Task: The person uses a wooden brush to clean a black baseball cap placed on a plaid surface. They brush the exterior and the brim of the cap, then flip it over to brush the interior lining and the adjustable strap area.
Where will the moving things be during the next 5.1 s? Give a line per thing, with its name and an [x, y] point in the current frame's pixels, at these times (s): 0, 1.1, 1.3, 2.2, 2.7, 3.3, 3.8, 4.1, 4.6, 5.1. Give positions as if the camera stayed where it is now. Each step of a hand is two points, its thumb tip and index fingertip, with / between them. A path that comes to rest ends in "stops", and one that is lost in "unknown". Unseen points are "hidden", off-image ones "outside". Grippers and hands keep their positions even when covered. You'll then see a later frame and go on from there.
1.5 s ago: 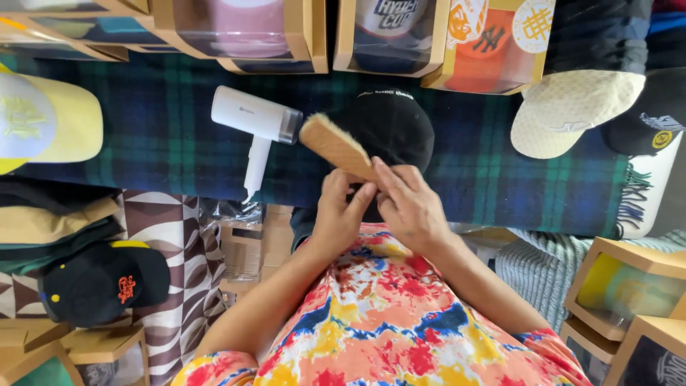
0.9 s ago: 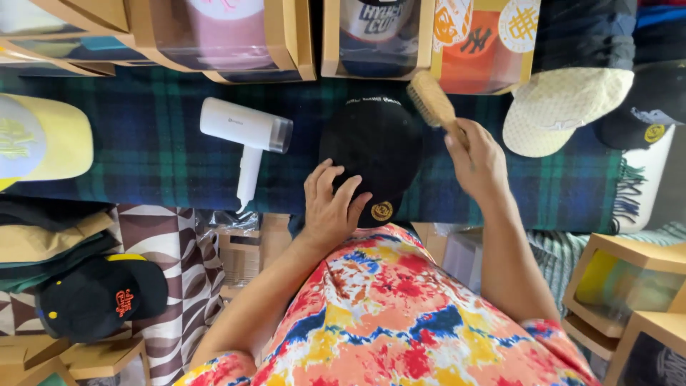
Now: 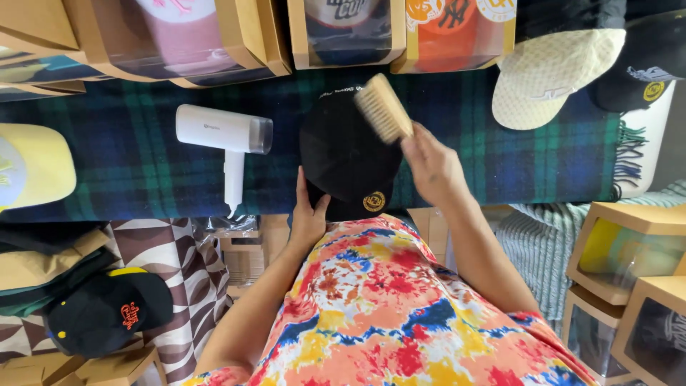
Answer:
black baseball cap with white lettering and printed under-brim: [349, 152] [353, 151] [357, 152] [352, 151] [357, 142] [357, 143] [355, 146] [353, 149] [317, 117] [362, 132]
wooden brush: [388, 114] [423, 146] [410, 111] [421, 160] [391, 195] [419, 169] [457, 127] [452, 139] stops
left hand: [326, 194]/[296, 165] [339, 108]/[341, 87] [339, 106]/[342, 86] [294, 170]/[303, 154] [315, 187]/[318, 189] [314, 187]/[317, 191] [314, 190]/[316, 192] [300, 160]/[299, 145] [262, 130]/[265, 116] [288, 161]/[297, 138]
right hand: [405, 142]/[408, 125] [428, 177]/[428, 182] [420, 131]/[411, 150] [422, 180]/[421, 188] [408, 211]/[416, 215] [425, 187]/[439, 194] [452, 156]/[475, 138] [409, 125]/[390, 118] [371, 90]/[354, 90] [417, 116]/[431, 76]

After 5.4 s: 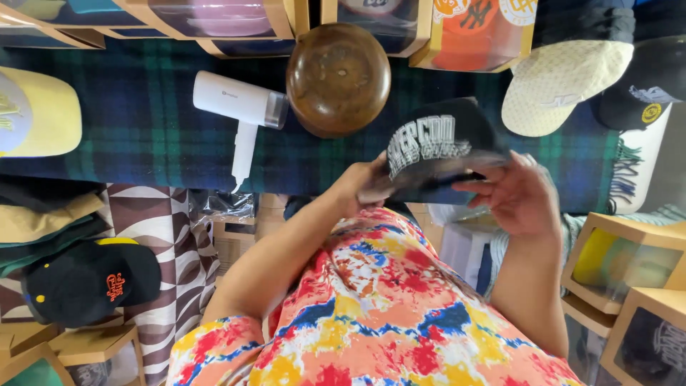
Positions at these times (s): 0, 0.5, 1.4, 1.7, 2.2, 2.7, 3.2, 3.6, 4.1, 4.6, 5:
black baseball cap with white lettering and printed under-brim: [439, 148] [413, 163] [434, 156] [444, 154] [437, 157] [443, 153] [429, 162] [430, 165] [442, 156] [430, 167] [440, 159]
wooden brush: [471, 127] [477, 123] [411, 172] [424, 165] [451, 109] [425, 159] [469, 119] [467, 114] [410, 169] [453, 122] [405, 180]
left hand: [389, 153]/[392, 185] [366, 163]/[366, 164] [393, 186]/[389, 163] [400, 179]/[395, 162] [414, 184]/[408, 168] [398, 186]/[392, 173] [397, 183]/[393, 171] [398, 187]/[390, 175] stops
right hand: [516, 164]/[492, 164] [458, 136]/[467, 130] [435, 196]/[430, 200] [446, 185]/[447, 192] [459, 135]/[453, 148] [439, 181]/[444, 190] [464, 151]/[457, 154] [461, 146]/[455, 155] [427, 186]/[433, 192] [453, 153]/[458, 165] [425, 194]/[431, 196]

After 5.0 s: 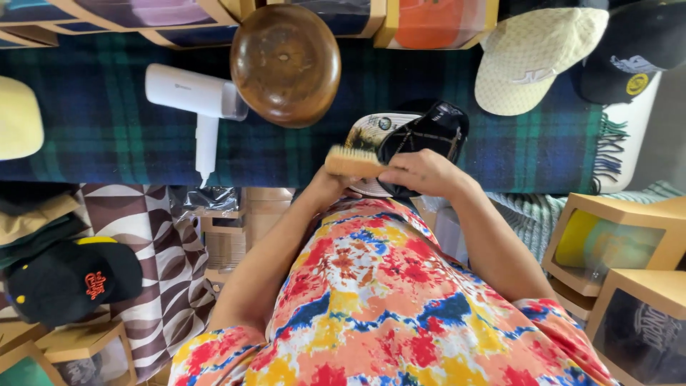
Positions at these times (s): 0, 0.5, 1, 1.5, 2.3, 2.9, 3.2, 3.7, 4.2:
black baseball cap with white lettering and printed under-brim: [407, 142] [396, 147] [408, 140] [394, 145] [404, 141] [407, 139] [396, 147] [401, 131] [396, 104]
wooden brush: [358, 164] [405, 97] [363, 155] [436, 77] [367, 166] [364, 147] [393, 112] [390, 134] [441, 138]
left hand: [362, 175]/[357, 162] [362, 173]/[358, 160] [363, 175]/[359, 161] [359, 170]/[355, 154] [359, 177]/[355, 160] [360, 173]/[355, 162] [360, 170]/[356, 155] [357, 136]/[350, 133] [383, 137]/[381, 135]
right hand: [384, 178]/[392, 179] [413, 125]/[413, 142] [387, 172]/[396, 179] [438, 105]/[426, 121] [392, 183]/[400, 185] [383, 172]/[395, 178] [398, 151]/[410, 146] [410, 154]/[418, 165] [450, 164]/[443, 177]

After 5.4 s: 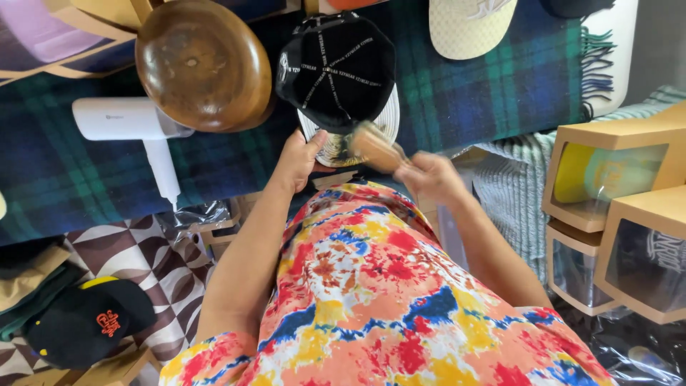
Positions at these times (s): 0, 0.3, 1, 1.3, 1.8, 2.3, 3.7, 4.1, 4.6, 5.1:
black baseball cap with white lettering and printed under-brim: [341, 86] [340, 86] [339, 86] [339, 88] [340, 92] [340, 86] [343, 91] [359, 102] [355, 98] [356, 107]
wooden brush: [379, 150] [413, 125] [374, 163] [403, 140] [429, 98] [380, 134] [381, 139] [375, 125] [334, 129] [390, 116]
left hand: [330, 134]/[324, 124] [327, 131]/[322, 124] [323, 128]/[317, 119] [320, 133]/[315, 122] [321, 137]/[316, 126] [326, 133]/[321, 124] [328, 143]/[325, 136] [344, 154]/[331, 144] [341, 148]/[329, 141] [336, 147]/[322, 138]
right hand: [398, 171]/[413, 181] [419, 151]/[427, 163] [395, 181]/[406, 185] [418, 163]/[429, 173] [434, 127]/[437, 142] [401, 160]/[412, 165] [405, 155]/[412, 164] [401, 157]/[402, 131] [351, 155]/[350, 137] [404, 136]/[405, 116]

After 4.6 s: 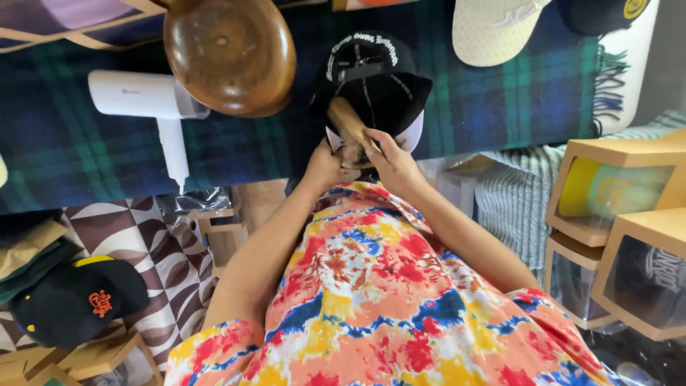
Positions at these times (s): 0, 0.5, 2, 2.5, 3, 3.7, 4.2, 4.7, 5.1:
black baseball cap with white lettering and printed under-brim: [373, 94] [374, 103] [378, 90] [365, 98] [372, 100] [374, 101] [361, 103] [368, 97] [369, 107]
wooden brush: [352, 122] [408, 114] [367, 121] [383, 98] [375, 98] [385, 95] [379, 122] [409, 96] [416, 94]
left hand: [355, 143]/[343, 135] [351, 141]/[336, 131] [342, 135]/[338, 130] [335, 139]/[332, 139] [335, 141]/[332, 137] [336, 141]/[331, 136] [328, 131]/[321, 126] [330, 143]/[325, 134] [329, 139]/[319, 134]
right hand: [366, 150]/[366, 133] [421, 136]/[423, 116] [386, 157]/[381, 132] [398, 125]/[401, 105] [388, 127]/[390, 112] [389, 119]/[393, 110] [398, 147]/[399, 133] [414, 126]/[416, 125] [414, 122]/[428, 124]

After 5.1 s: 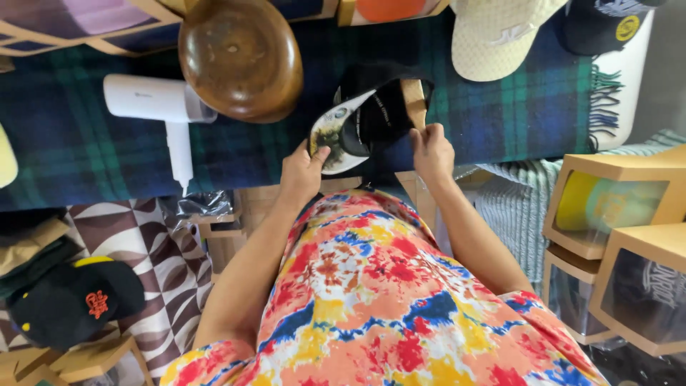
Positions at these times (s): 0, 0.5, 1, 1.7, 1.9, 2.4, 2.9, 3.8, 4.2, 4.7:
wooden brush: [415, 105] [364, 139] [409, 113] [408, 109] [377, 127] [400, 128] [381, 117] [368, 145] [416, 125] [368, 136]
left hand: [329, 145]/[320, 141] [335, 145]/[322, 137] [326, 145]/[312, 137] [330, 137]/[314, 128] [329, 134]/[313, 124] [330, 127]/[313, 118] [327, 134]/[311, 123] [330, 139]/[314, 129] [334, 142]/[315, 133] [324, 145]/[310, 139]
right hand: [413, 132]/[426, 134] [375, 161]/[378, 155] [404, 139]/[414, 150] [401, 136]/[414, 147] [386, 153]/[400, 158] [397, 165]/[410, 165] [386, 144]/[391, 152] [376, 172]/[390, 178] [412, 150]/[415, 162] [380, 165]/[379, 172]

